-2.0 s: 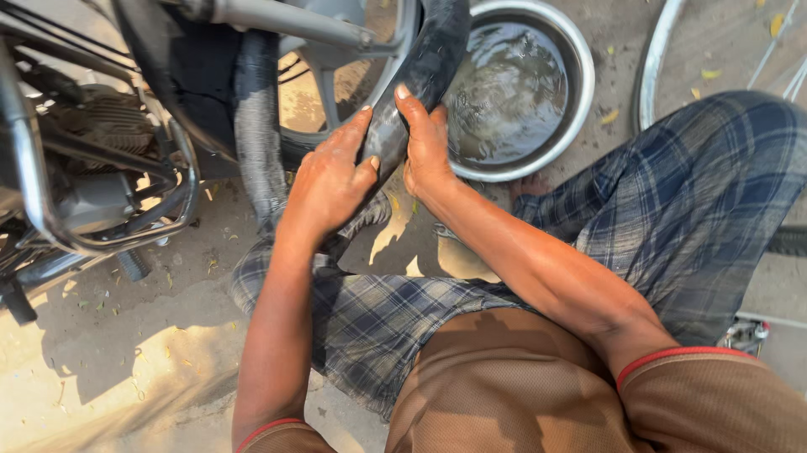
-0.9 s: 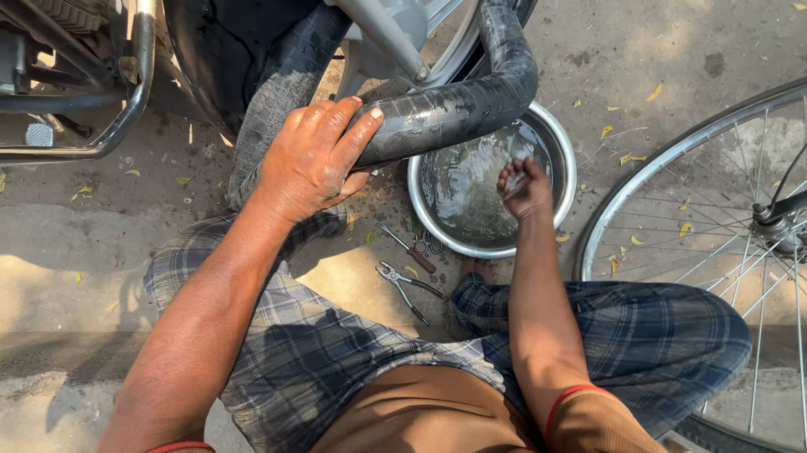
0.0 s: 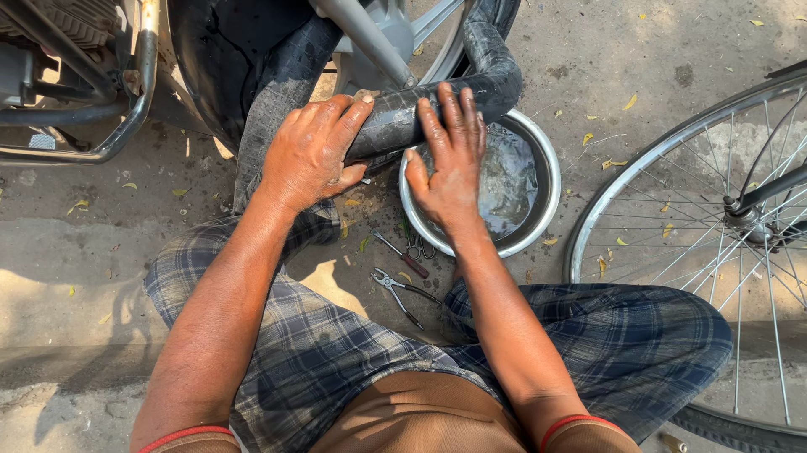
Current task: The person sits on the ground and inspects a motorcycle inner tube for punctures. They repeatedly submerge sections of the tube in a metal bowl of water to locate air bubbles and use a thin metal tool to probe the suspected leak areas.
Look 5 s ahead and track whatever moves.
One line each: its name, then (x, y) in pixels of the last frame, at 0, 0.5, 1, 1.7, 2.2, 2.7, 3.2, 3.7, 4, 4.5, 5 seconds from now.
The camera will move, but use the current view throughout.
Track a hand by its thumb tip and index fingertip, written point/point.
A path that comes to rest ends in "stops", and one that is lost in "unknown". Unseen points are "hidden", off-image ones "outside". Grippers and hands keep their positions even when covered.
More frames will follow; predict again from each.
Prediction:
black rubber inner tube: (393, 121) (401, 120) (403, 118) (398, 119) (395, 120) (388, 126) (412, 136) (366, 209) (349, 213) (348, 214) (352, 221)
left hand: (360, 173)/(367, 99) (360, 175)/(369, 102) (361, 171)/(368, 97) (359, 169)/(370, 100) (355, 175)/(363, 104) (361, 167)/(365, 106) (375, 181)/(388, 115) (396, 205)/(425, 189) (392, 213)/(420, 198) (399, 213)/(420, 196) (395, 223)/(431, 209)
right hand: (414, 155)/(426, 103) (409, 159)/(457, 92) (411, 152)/(443, 96) (435, 153)/(482, 101) (508, 176)/(498, 181) (441, 72)/(442, 89) (532, 125)/(506, 146) (384, 259)/(394, 258) (389, 259)/(400, 259) (391, 261)/(397, 263) (439, 224)/(421, 227)

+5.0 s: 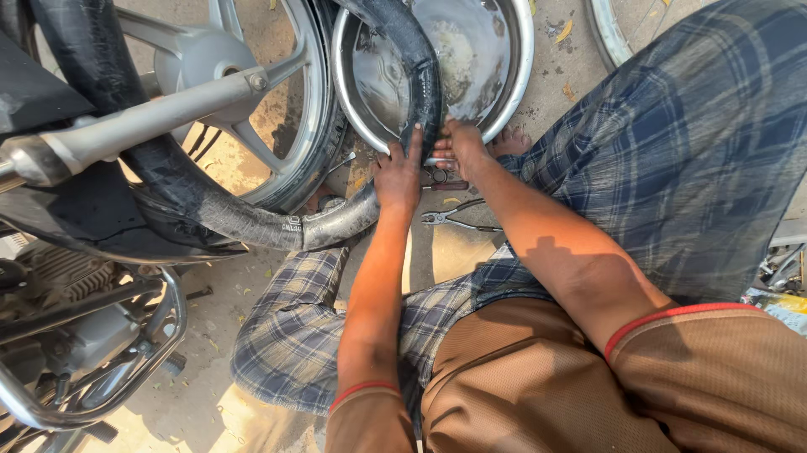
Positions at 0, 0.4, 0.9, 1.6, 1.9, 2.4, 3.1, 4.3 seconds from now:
black rubber inner tube: (372, 204) (369, 125) (309, 95) (371, 93) (376, 91) (362, 95) (396, 129) (253, 146)
left hand: (408, 164)/(417, 123) (378, 198)/(343, 132) (371, 157)/(299, 87) (391, 134)/(338, 69) (398, 133)/(339, 66) (386, 139)/(322, 70) (419, 158)/(350, 88) (279, 192)/(209, 96)
right hand: (447, 117)/(438, 135) (398, 76)/(370, 89) (306, 78)/(292, 93) outside outside/(806, 161) outside (777, 196)/(794, 193) outside

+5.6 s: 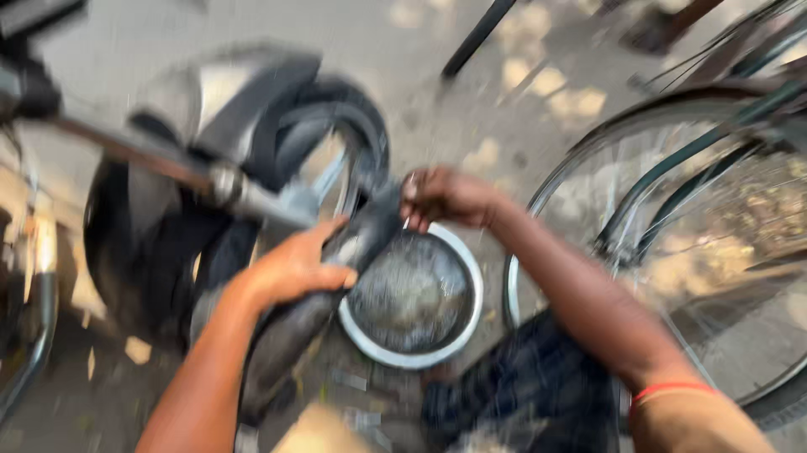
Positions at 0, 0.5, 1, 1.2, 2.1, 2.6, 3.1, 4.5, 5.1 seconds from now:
black rubber inner tube: (359, 239) (348, 269) (342, 265) (347, 265) (339, 273) (341, 270) (349, 278) (367, 274) (373, 273)
left hand: (351, 285)/(343, 217) (354, 306)/(344, 226) (349, 309)/(339, 228) (349, 312)/(341, 230) (343, 311)/(334, 232) (349, 310)/(340, 229) (357, 317)/(344, 233) (367, 313)/(353, 232) (375, 314)/(364, 236)
right hand: (407, 193)/(406, 202) (380, 196)/(379, 204) (374, 310)/(372, 298) (387, 290)/(385, 277) (368, 305)/(364, 288) (374, 306)/(372, 294) (390, 301)/(383, 291) (422, 293)/(417, 297) (408, 222)/(406, 228)

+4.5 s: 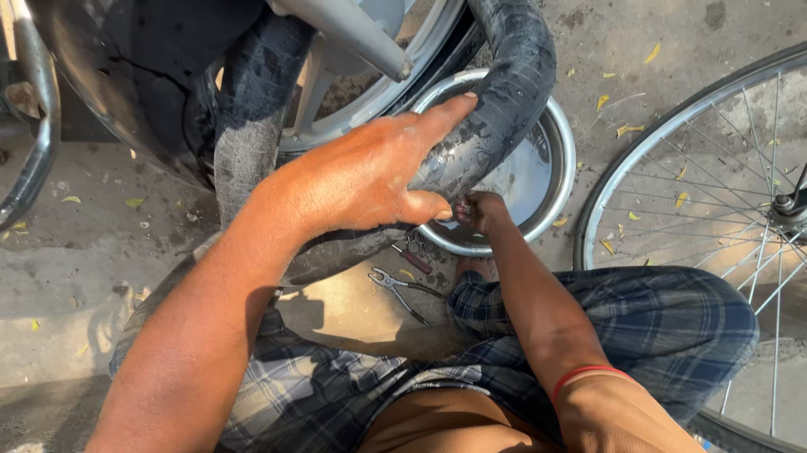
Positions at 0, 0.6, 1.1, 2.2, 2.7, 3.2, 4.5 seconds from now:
black rubber inner tube: (460, 157) (468, 160) (466, 162) (467, 147) (464, 151) (483, 132) (484, 143)
thin yellow probe stick: hidden hidden hidden (515, 160) (516, 177) stops
left hand: (440, 210)/(465, 86) (448, 214)/(478, 98) (433, 216)/(463, 104) (478, 207)/(437, 102) (484, 182)/(437, 116) (488, 130)/(453, 118) (501, 188)/(459, 87)
right hand: (474, 181)/(468, 183) (566, 107)/(555, 116) (525, 142)/(521, 140) (546, 153)/(545, 157) (536, 165)/(536, 170) (535, 171)/(532, 169) (533, 177)/(534, 178)

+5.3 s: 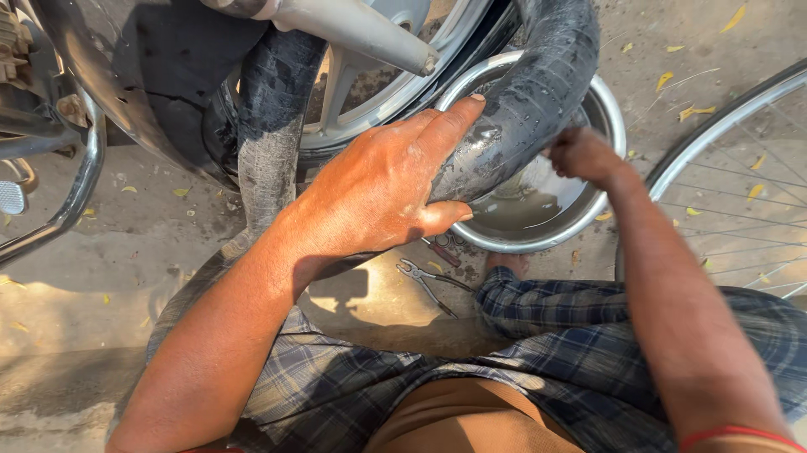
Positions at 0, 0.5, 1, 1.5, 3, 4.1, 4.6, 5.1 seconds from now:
black rubber inner tube: (482, 151) (478, 153) (476, 166) (478, 163) (506, 168) (405, 202) (405, 205) (432, 174)
thin yellow probe stick: hidden hidden hidden hidden (670, 90) hidden hidden (526, 100)
left hand: (459, 218)/(471, 98) (451, 220)/(455, 102) (454, 222)/(456, 109) (454, 217)/(466, 106) (488, 206)/(507, 118) (468, 192)/(472, 142) (469, 199)/(476, 146) (426, 220)/(425, 131)
right hand: (551, 150)/(547, 153) (539, 145)/(528, 149) (572, 126)/(564, 132) (520, 180)/(523, 171) (704, 92)/(690, 100) (697, 213)/(677, 204) (670, 179)/(650, 165) (526, 94)/(519, 73)

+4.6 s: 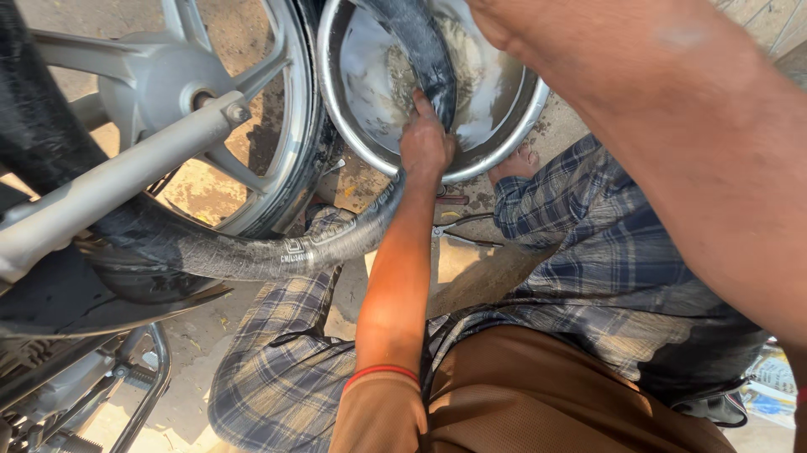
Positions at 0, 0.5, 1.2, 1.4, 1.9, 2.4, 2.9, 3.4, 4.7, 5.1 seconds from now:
black rubber inner tube: (393, 195) (326, 209) (255, 261) (232, 265) (220, 259) (239, 239) (244, 245) (242, 237) (239, 241) (225, 245)
thin yellow probe stick: hidden (320, 95) (241, 137) hidden hidden hidden (217, 350) (247, 326) (234, 314) (269, 218)
left hand: (445, 142)/(409, 92) (346, 253)/(298, 175) (306, 288)/(202, 263) (285, 292)/(180, 273) (280, 294)/(164, 264) (297, 281)/(196, 245) (296, 282)/(200, 247) (296, 279)/(205, 238) (298, 281)/(203, 242) (293, 288)/(187, 246)
right hand: (500, 47)/(478, 42) (306, 98)/(295, 76) (247, 129)/(183, 93) (289, 30)/outside (452, 73)/(452, 80) (195, 232)/(200, 207) (214, 350)/(195, 302) (237, 328)/(224, 287) (234, 328)/(233, 280) (268, 226)/(268, 214)

